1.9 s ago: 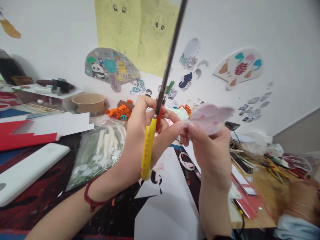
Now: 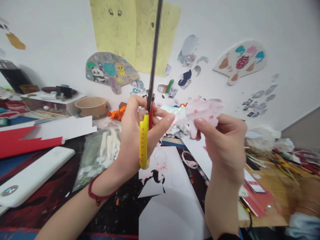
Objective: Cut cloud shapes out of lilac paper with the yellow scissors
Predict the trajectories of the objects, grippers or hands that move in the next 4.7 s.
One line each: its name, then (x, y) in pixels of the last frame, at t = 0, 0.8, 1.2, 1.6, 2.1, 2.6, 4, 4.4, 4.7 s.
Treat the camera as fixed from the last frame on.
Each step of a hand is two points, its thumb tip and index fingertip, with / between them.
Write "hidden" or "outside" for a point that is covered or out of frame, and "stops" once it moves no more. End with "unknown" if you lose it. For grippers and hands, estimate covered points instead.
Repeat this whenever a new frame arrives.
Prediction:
yellow and red handled scissors: (150, 103) (165, 111) (164, 108) (157, 109) (146, 104) (151, 107) hidden (150, 148) (146, 140)
lilac cloud cutout with pink patterned side: (202, 113) (207, 124) (206, 120) (189, 121) (177, 112) (173, 114) (166, 141) (167, 148) (164, 151)
left hand: (180, 117)/(156, 111) (187, 131)/(166, 114) (180, 123)/(164, 112) (180, 121)/(161, 112) (168, 115)/(152, 107) (168, 117)/(151, 110) unknown
right hand: (193, 119)/(199, 134) (192, 126)/(192, 129) (189, 122)/(193, 134) (178, 130)/(184, 136) (184, 116)/(181, 124) (166, 117)/(168, 112) (173, 137)/(159, 145) (166, 145)/(163, 148) (162, 150)/(160, 151)

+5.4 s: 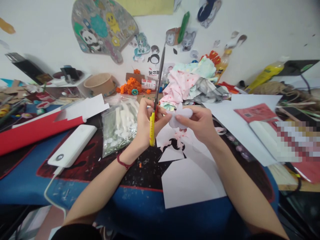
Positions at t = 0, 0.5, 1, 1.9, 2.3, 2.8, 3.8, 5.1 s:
yellow and red handled scissors: (155, 107) (152, 106) (155, 106) (164, 111) (158, 107) (156, 105) (156, 106) outside
lilac cloud cutout with pink patterned side: (180, 116) (180, 117) (179, 104) (189, 107) (182, 111) (180, 110) (181, 114) (222, 19)
left hand: (175, 115)/(157, 108) (174, 113)/(154, 109) (176, 114)/(153, 110) (179, 121)/(159, 114) (182, 120)/(158, 110) (178, 117)/(154, 109) (178, 116)/(157, 109) unknown
right hand: (176, 118)/(179, 119) (173, 123)/(175, 124) (177, 114)/(179, 116) (175, 117)/(179, 117) (173, 119)/(176, 121) (174, 120)/(174, 118) (168, 125)/(170, 123) (189, 65)/(190, 49)

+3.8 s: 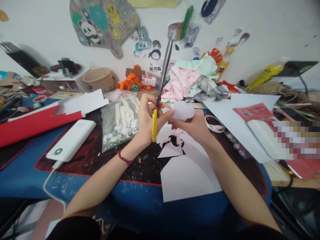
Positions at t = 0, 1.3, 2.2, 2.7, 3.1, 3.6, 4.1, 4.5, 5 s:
yellow and red handled scissors: (158, 101) outside outside outside outside outside outside outside outside
lilac cloud cutout with pink patterned side: (182, 111) (232, 10) (221, 4) (218, 8) outside (220, 8) (220, 18) (220, 12) (222, 23)
right hand: (169, 121)/(171, 120) (194, 59)/(196, 43) (193, 48)/(196, 52) (180, 73)/(183, 75) (211, 20)/(206, 20) (193, 51)/(192, 49) (184, 67)/(194, 73) (192, 57)/(190, 48) (196, 61)/(193, 55)

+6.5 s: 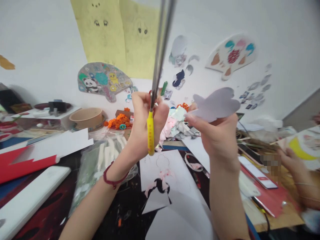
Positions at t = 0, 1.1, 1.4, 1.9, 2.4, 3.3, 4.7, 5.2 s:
yellow and red handled scissors: (154, 99) (189, 124) (190, 124) (191, 124) (192, 124) stops
lilac cloud cutout with pink patterned side: (216, 106) (276, 107) (272, 107) (266, 110) (260, 110) (259, 110) (298, 113) (300, 105)
left hand: (169, 100)/(158, 103) (195, 131)/(178, 125) (198, 130)/(180, 125) (199, 131)/(180, 125) (197, 131)/(179, 127) (193, 133)/(180, 127) (193, 133)/(181, 130) (197, 135)/(180, 133)
right hand: (184, 116)/(194, 110) (224, 105)/(225, 104) (224, 105)/(221, 93) (225, 106)/(226, 89) (228, 107)/(228, 98) (227, 106)/(226, 98) (237, 104)/(250, 99) (236, 105)/(255, 94)

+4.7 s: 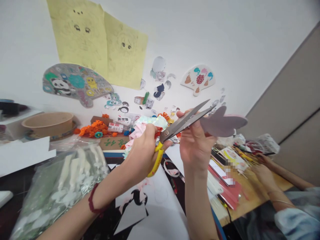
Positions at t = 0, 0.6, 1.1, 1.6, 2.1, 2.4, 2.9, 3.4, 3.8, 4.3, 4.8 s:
yellow and red handled scissors: (166, 133) (167, 133) (144, 117) (158, 129) (161, 133) (161, 133) (162, 134) stops
lilac cloud cutout with pink patterned side: (222, 124) (224, 119) (213, 116) (223, 121) (226, 127) (225, 127) (225, 126) (228, 127) (230, 127) stops
left hand: (167, 139)/(157, 137) (170, 141)/(155, 140) (154, 130)/(142, 119) (159, 141)/(146, 129) (164, 143)/(148, 134) (162, 141)/(148, 134) (161, 140)/(147, 134) (163, 142)/(148, 134) stops
right hand: (192, 116)/(198, 114) (193, 117)/(202, 111) (188, 116)/(186, 115) (188, 118)/(190, 115) (188, 123)/(193, 120) (188, 123)/(193, 120) (188, 123)/(195, 119) (188, 125)/(193, 121) stops

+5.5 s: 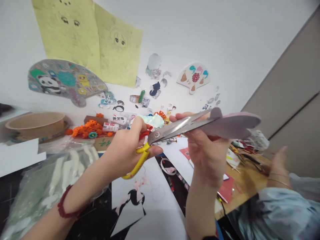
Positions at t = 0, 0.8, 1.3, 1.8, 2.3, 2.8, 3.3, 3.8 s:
yellow and red handled scissors: (157, 135) (147, 125) (150, 132) (151, 133) stops
lilac cloud cutout with pink patterned side: (230, 124) (224, 120) (229, 127) (234, 131) (234, 130) (234, 130) (238, 132) (238, 130)
left hand: (157, 144)/(142, 136) (150, 133)/(138, 128) (148, 140)/(134, 134) (150, 140)/(132, 136) (154, 141)/(134, 138) (153, 140)/(133, 138) (151, 141)/(135, 138) (151, 143)/(136, 138)

